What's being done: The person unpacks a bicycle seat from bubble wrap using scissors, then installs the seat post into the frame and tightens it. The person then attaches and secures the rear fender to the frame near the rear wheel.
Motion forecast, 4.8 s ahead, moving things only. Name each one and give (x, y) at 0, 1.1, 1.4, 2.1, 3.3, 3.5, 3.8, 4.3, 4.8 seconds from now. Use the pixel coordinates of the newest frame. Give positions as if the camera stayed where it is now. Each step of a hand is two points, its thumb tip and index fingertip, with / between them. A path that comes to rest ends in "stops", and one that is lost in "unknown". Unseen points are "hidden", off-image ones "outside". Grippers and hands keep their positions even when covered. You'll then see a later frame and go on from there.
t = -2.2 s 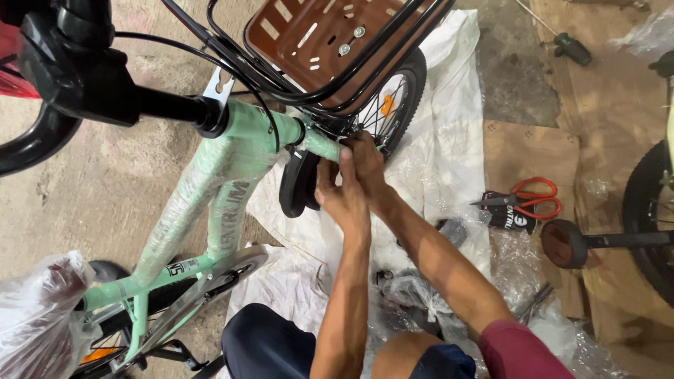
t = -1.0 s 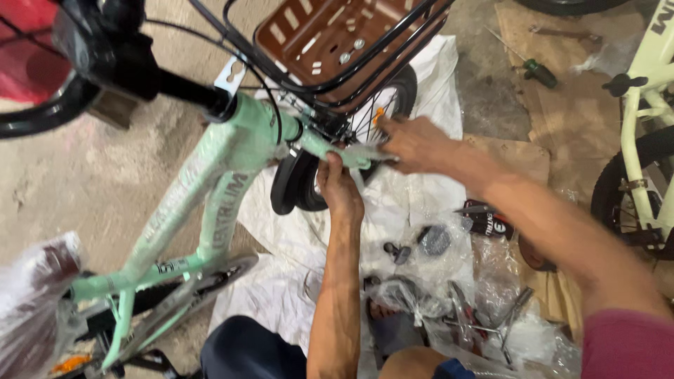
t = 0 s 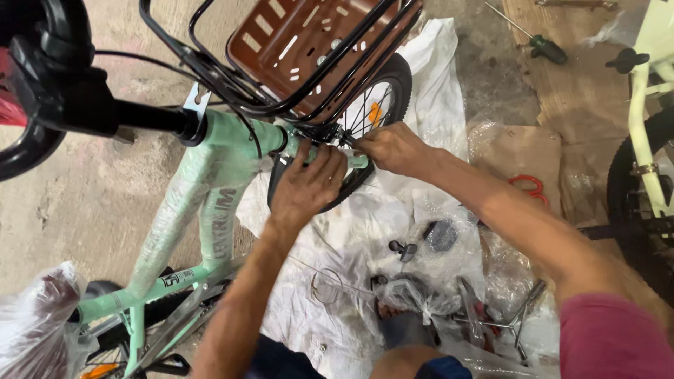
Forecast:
strip of clear bubble wrap: (353, 156) (349, 183) (341, 184) (341, 182) (356, 142) (360, 143) (357, 140) (418, 156) (358, 162)
left hand: (332, 173)/(342, 152) (340, 179)/(335, 181) (327, 176)/(326, 173) (342, 185)/(331, 177) (349, 163)/(346, 152) stops
right hand: (370, 147)/(358, 146) (352, 223)/(349, 211) (358, 290)/(353, 284) (338, 169)/(341, 159) (386, 139)/(377, 129) (386, 139)/(383, 130) (362, 147)/(372, 134) (456, 150)/(498, 135) (372, 170)/(364, 136)

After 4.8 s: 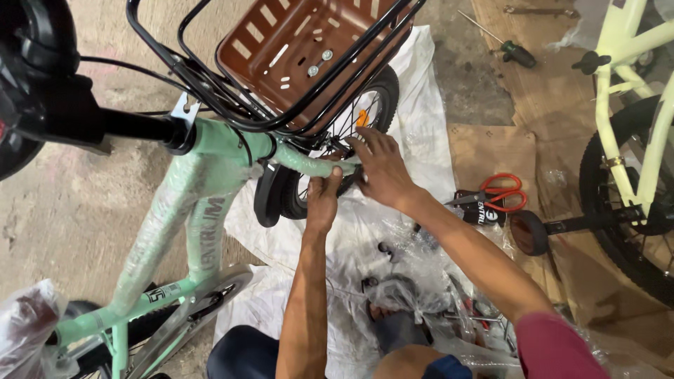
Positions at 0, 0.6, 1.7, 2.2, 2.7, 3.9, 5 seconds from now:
red-handled scissors: (493, 195) (493, 195) (494, 159) (391, 190) (380, 193) (470, 222) (470, 222)
strip of clear bubble wrap: (348, 165) (350, 166) (343, 176) (338, 181) (342, 174) (339, 169) (348, 153)
mint green bicycle with brown basket: (202, 174) (197, 176) (210, 167) (210, 167) (210, 167) (207, 164) (220, 168)
left hand: (337, 168)/(336, 156) (332, 159)/(332, 161) (337, 187)/(333, 181) (337, 196)/(323, 194) (345, 209)/(343, 180) (340, 180)/(339, 175) (363, 157)/(348, 155)
right hand: (362, 172)/(353, 139) (370, 172)/(364, 167) (489, 170)/(493, 160) (380, 201)/(389, 187) (362, 212)/(380, 183) (340, 174)/(344, 157) (323, 285)/(321, 273)

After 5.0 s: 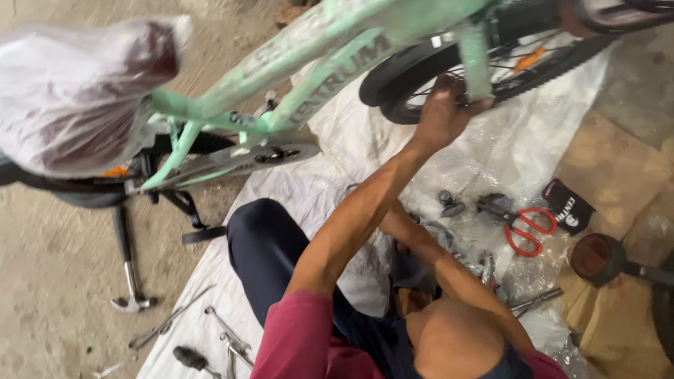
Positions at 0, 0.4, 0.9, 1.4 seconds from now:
strip of clear bubble wrap: (477, 89) (487, 96) (497, 95) (496, 93)
thin roll of clear tape: (355, 193) (491, 166) (509, 153) (497, 143)
mint green bicycle with brown basket: (342, 26) (367, 6) outside outside
left hand: (493, 103)/(475, 92) (478, 103)/(462, 87) (489, 125)/(498, 110) (490, 125)/(495, 115)
right hand: (362, 208)/(364, 197) (481, 179)/(483, 160) (499, 146)/(508, 117) (496, 136)/(498, 113)

